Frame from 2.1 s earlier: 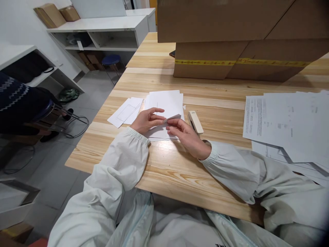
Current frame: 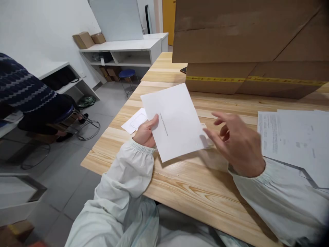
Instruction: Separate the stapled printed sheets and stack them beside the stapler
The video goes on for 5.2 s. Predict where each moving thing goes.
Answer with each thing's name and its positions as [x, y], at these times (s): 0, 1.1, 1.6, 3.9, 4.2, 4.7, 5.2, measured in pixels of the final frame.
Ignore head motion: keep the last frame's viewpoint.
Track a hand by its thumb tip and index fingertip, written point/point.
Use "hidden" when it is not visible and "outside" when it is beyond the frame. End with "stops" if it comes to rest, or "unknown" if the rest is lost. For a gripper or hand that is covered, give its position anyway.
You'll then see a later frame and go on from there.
white sheet with a single title line: [174, 121] [167, 116] [220, 124] [204, 85] [175, 118] [186, 113] [270, 157]
white sheet with dense printed text: hidden [163, 143] [178, 138] [180, 124] [162, 135] [160, 132] hidden
left hand: [161, 111]/[168, 110] [152, 107]/[175, 114] [172, 125]/[175, 123] [166, 116]/[168, 117] [162, 114]/[166, 114] [163, 116]/[169, 114] [211, 157]/[213, 151]
right hand: [201, 133]/[203, 128] [161, 137]/[164, 132] [227, 115]/[222, 122] [205, 116]/[198, 119] [173, 131]/[175, 138] [183, 143]/[186, 127] [227, 167]/[228, 158]

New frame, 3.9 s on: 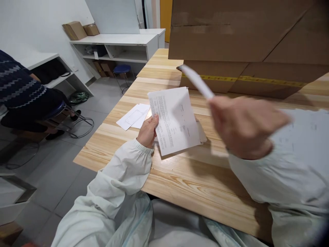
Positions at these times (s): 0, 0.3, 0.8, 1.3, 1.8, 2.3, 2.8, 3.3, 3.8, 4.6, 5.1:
white sheet with a single title line: [198, 82] [170, 115] [181, 109] [255, 149] [245, 155] [230, 175] [227, 189] [225, 176] [228, 188] [237, 167] [260, 155]
white sheet with dense printed text: [175, 121] [158, 131] [155, 128] hidden hidden hidden hidden hidden hidden hidden hidden
left hand: [161, 112]/[164, 114] [158, 110]/[161, 111] [158, 112]/[164, 111] [203, 150]/[205, 145] [213, 160]/[207, 151] [204, 166]/[192, 135] [205, 170]/[209, 169] [202, 162]/[206, 159] [201, 161]/[205, 158] [202, 162]/[207, 165] [169, 143]/[170, 135]
right hand: [198, 112]/[192, 116] [168, 127]/[170, 135] [177, 138]/[181, 123] [218, 160]/[219, 152] [220, 165]/[227, 160] [231, 172]/[235, 170] [242, 170]/[247, 154] [262, 146]/[255, 135] [177, 120]/[178, 121] [253, 178]/[243, 168] unknown

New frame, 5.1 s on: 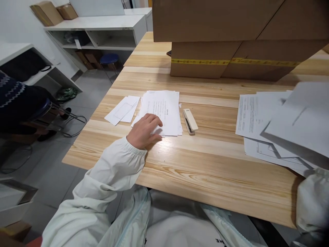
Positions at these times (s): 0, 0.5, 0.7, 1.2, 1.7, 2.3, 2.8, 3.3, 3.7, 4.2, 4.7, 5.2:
white sheet with a single title line: [248, 140] [278, 124] stops
left hand: [160, 135]/[161, 127] [159, 131]/[160, 126] [158, 127]/[158, 128] [162, 132]/[160, 132] [164, 137]/[161, 129] [164, 136]/[162, 129] [165, 138]/[162, 129] [166, 138]/[163, 130] [165, 137]/[164, 130] [165, 137]/[164, 130] stops

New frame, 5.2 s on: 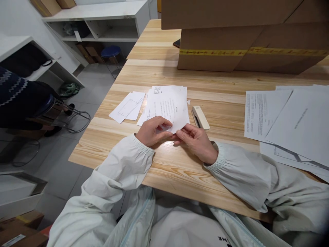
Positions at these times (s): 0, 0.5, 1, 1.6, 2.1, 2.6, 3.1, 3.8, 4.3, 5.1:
white certificate sheet with bold heading: [168, 108] [168, 108] [168, 108] [168, 108] [168, 107] [167, 106] [168, 109] [177, 125] [192, 94] [260, 37]
white sheet with sparse text and stamp: hidden hidden hidden hidden hidden [177, 125] [175, 135] [175, 132] [175, 130] [173, 136]
left hand: [172, 134]/[171, 127] [172, 133]/[170, 127] [173, 134]/[170, 128] [174, 130]/[171, 127] [169, 125]/[170, 127] [163, 121]/[164, 122] [164, 127]/[169, 123] [144, 105]/[159, 102] [136, 102]/[153, 99] [163, 123]/[167, 118]
right hand: [175, 134]/[171, 128] [176, 132]/[170, 125] [175, 133]/[172, 129] [174, 130]/[174, 127] [174, 128]/[174, 126] [185, 124]/[189, 109] [184, 121]/[179, 116] [207, 140]/[199, 121] [204, 113]/[205, 114] [257, 61]/[263, 76]

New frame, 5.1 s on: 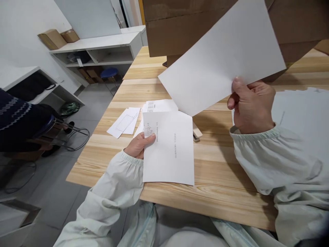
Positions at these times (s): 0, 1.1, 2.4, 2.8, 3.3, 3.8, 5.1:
white certificate sheet with bold heading: [226, 62] [257, 46] [233, 152] [228, 173] [241, 181] [246, 178] [230, 166]
left hand: [157, 135]/[161, 130] [153, 131]/[156, 125] [218, 186]/[208, 167] [242, 198]/[214, 164] [273, 188]/[239, 161] [225, 160]/[193, 128] [213, 162]/[214, 153]
right hand: [229, 78]/[236, 90] [278, 62]/[275, 72] [232, 160]/[229, 149] [248, 178]/[233, 152] [251, 167]/[246, 145] [247, 155]/[239, 154] [252, 126]/[243, 115]

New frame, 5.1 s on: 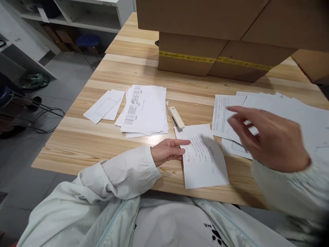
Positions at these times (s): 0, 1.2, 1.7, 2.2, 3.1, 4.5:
white certificate sheet with bold heading: [202, 155] [203, 162] hidden hidden [246, 120] [249, 125]
left hand: [189, 151]/[192, 143] [190, 183]/[197, 165] [160, 130]/[163, 114] [154, 132]/[156, 120] [153, 130]/[155, 119] [153, 126]/[153, 127]
right hand: [225, 122]/[220, 111] [229, 145]/[217, 138] unknown

